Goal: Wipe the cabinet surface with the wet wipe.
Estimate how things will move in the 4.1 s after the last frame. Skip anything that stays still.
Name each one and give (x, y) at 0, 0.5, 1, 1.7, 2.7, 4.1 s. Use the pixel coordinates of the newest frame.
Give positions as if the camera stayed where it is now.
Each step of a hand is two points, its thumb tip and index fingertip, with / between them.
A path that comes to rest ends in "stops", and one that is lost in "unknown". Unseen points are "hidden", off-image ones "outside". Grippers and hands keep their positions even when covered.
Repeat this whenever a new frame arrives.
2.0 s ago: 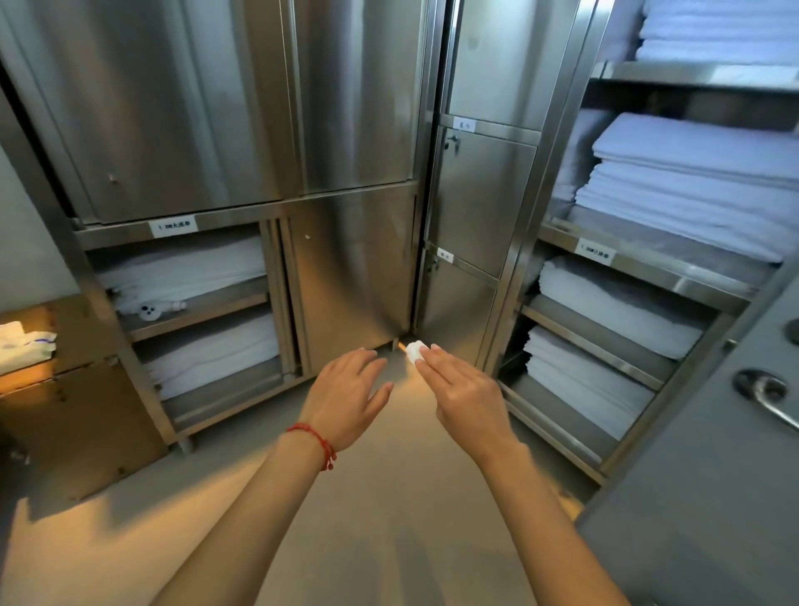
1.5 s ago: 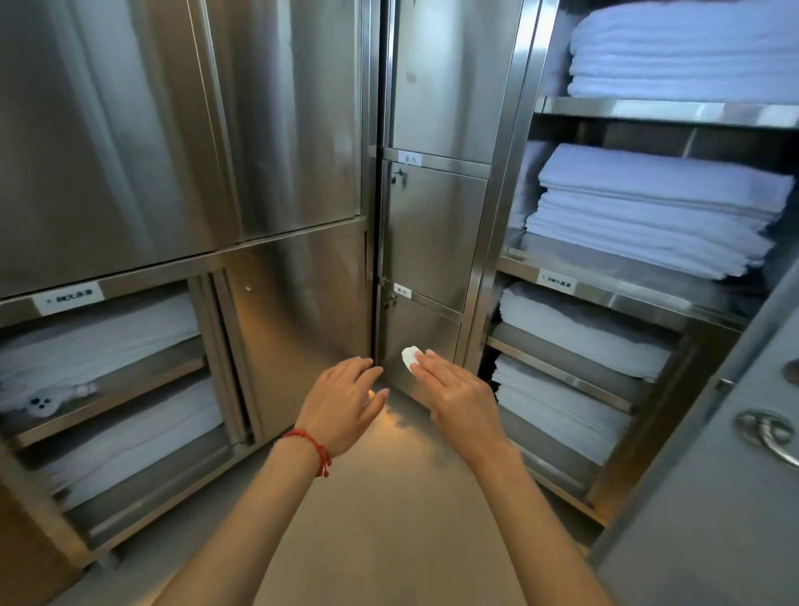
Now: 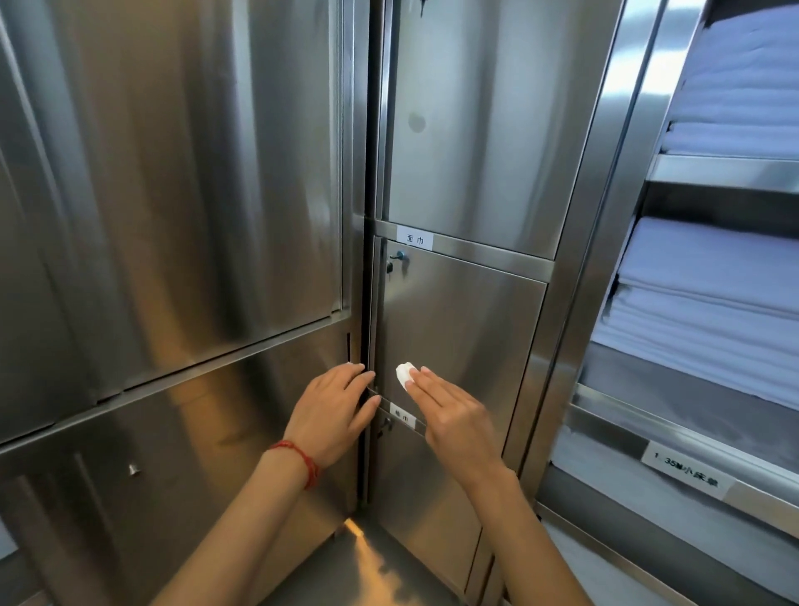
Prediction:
white folded wet wipe: (406, 375) (380, 302) (377, 294) (392, 270) (398, 209) (393, 81)
left hand: (378, 391)/(376, 361) (362, 320)/(363, 297) (371, 307)/(379, 284) (382, 281)/(386, 262) (392, 215)/(396, 202) (374, 96)/(383, 78)
right hand: (429, 425)/(408, 386) (399, 339)/(380, 310) (390, 318)/(374, 294) (399, 278)/(396, 264) (407, 213)/(399, 200) (427, 95)/(426, 74)

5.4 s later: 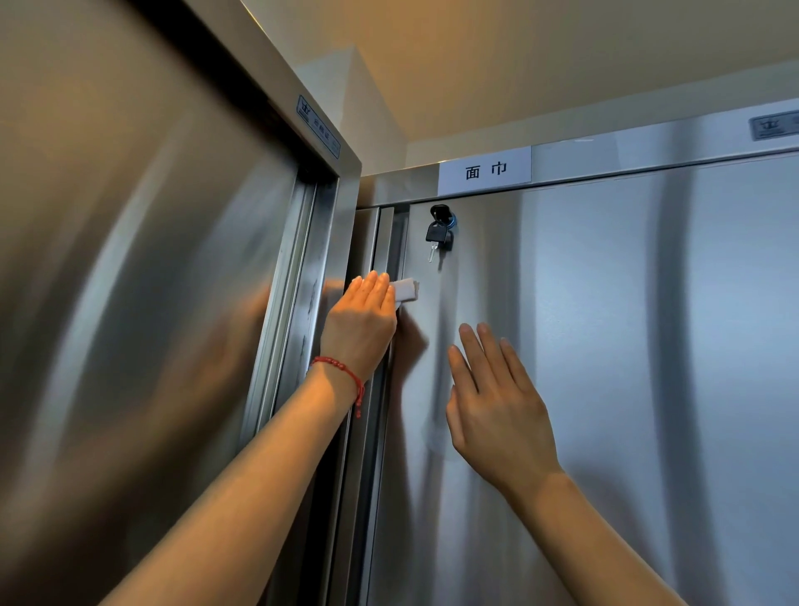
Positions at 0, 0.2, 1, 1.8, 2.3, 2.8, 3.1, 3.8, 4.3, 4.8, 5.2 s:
white folded wet wipe: (399, 291) (396, 295) (396, 285) (397, 277) (398, 267) (399, 267) (401, 257) (401, 260) (402, 245) (404, 236) (405, 232)
left hand: (366, 333)/(380, 299) (369, 343)/(384, 306) (367, 328)/(380, 290) (365, 318)/(382, 281) (367, 310)/(384, 273) (367, 303)/(383, 270) (375, 274)/(391, 239) (373, 279)/(391, 242) (376, 264)/(395, 224) (380, 253)/(396, 213) (378, 250)/(397, 207)

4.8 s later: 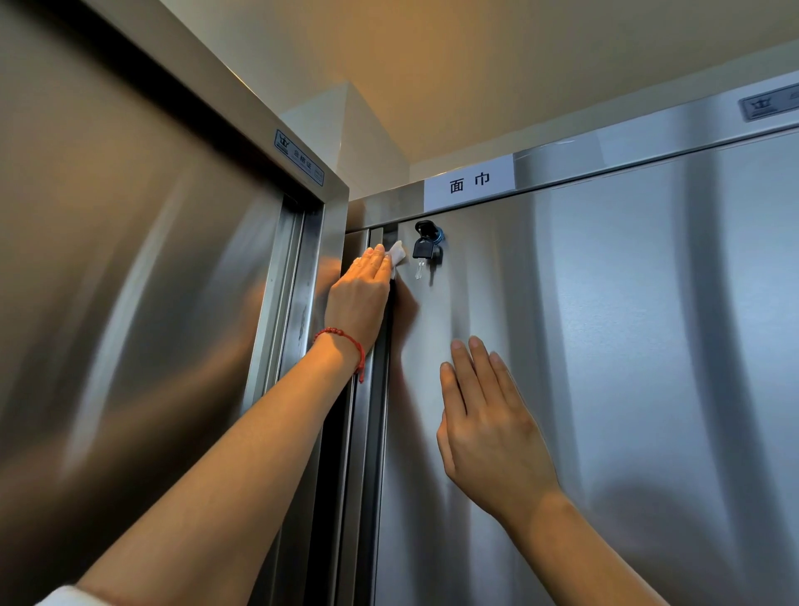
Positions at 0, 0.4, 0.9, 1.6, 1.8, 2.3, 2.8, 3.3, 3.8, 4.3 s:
white folded wet wipe: (393, 255) (394, 250) (394, 243) (395, 234) (394, 243) (391, 277) (391, 285) (392, 291) (391, 297) (390, 308)
left hand: (371, 273)/(384, 233) (369, 271)/(384, 227) (369, 265)/(384, 223) (366, 257)/(386, 218) (366, 265)/(383, 226) (362, 316)/(379, 279) (361, 332)/(378, 292) (364, 338)/(378, 298) (366, 345)/(378, 303) (365, 354)/(378, 311)

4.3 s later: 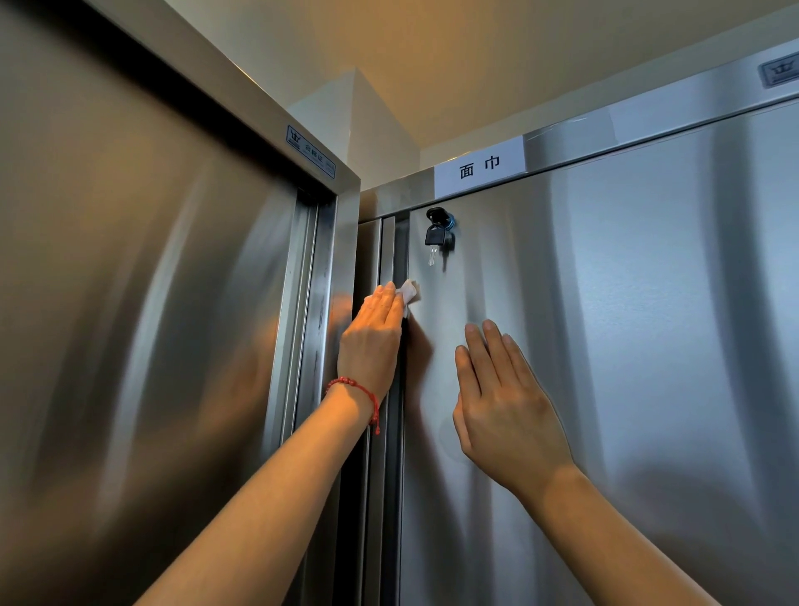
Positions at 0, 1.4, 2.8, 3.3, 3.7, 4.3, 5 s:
white folded wet wipe: (404, 295) (402, 331) (400, 374) (399, 379) (398, 397) (398, 407) (398, 436)
left hand: (382, 341)/(393, 299) (377, 376)/(391, 335) (374, 414)/(389, 376) (375, 419)/(389, 381) (372, 440)/(388, 401) (373, 446)/(387, 409) (370, 472)/(386, 436)

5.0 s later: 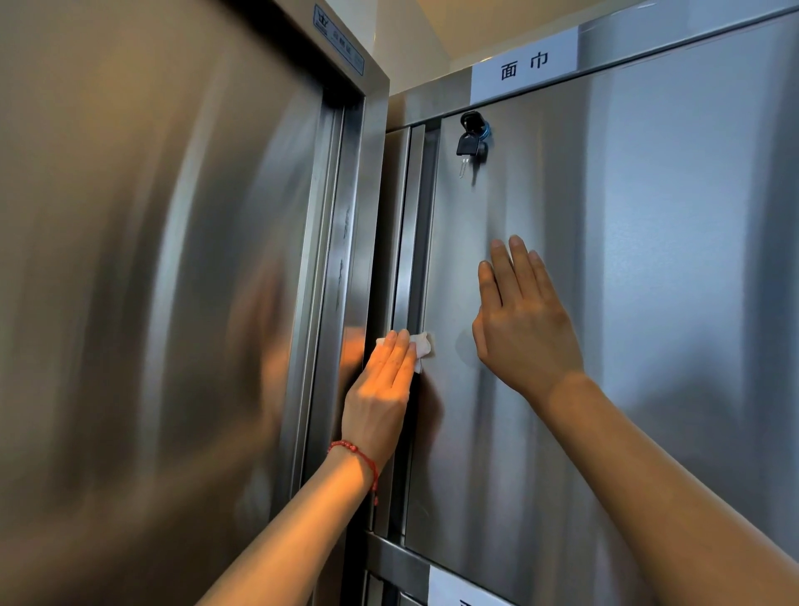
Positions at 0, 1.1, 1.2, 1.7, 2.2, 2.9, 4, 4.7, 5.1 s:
white folded wet wipe: (416, 346) (414, 369) (415, 359) (414, 367) (413, 376) (411, 403) (411, 411) (408, 448) (405, 463)
left hand: (388, 376)/(405, 345) (387, 390)/(405, 364) (389, 379)/(406, 356) (391, 383)/(405, 362) (390, 390)/(404, 369) (390, 420)/(400, 399) (387, 421)/(400, 402) (388, 459)/(397, 441) (388, 476)/(397, 456)

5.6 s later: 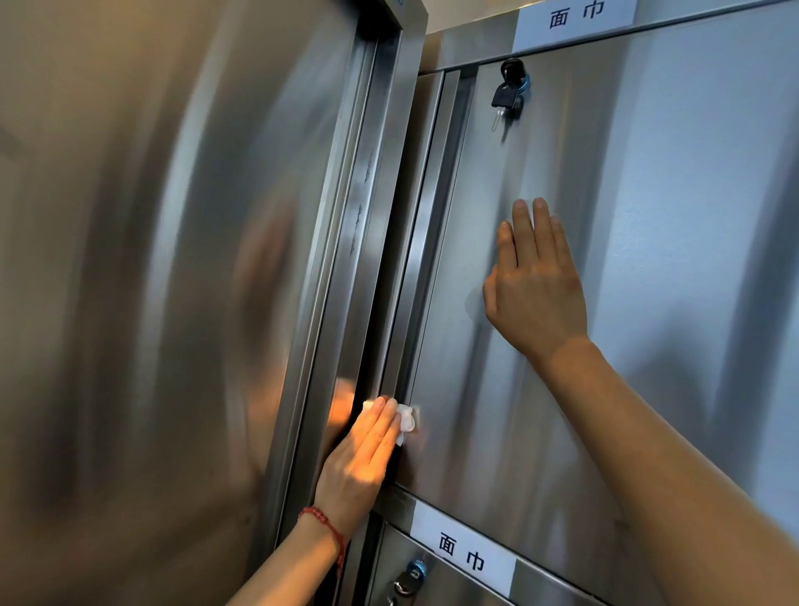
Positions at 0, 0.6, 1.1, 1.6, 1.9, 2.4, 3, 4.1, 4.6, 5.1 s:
white folded wet wipe: (401, 417) (402, 416) (402, 418) (399, 425) (398, 436) (396, 446) (398, 430) (416, 346) (424, 304) (432, 270)
left hand: (381, 429)/(393, 411) (382, 426)/(394, 407) (382, 428)/(393, 410) (379, 436)/(390, 418) (378, 449)/(388, 429) (376, 457)/(386, 438) (378, 441)/(389, 421) (390, 351)/(401, 337) (397, 321)/(411, 299) (404, 292)/(422, 269)

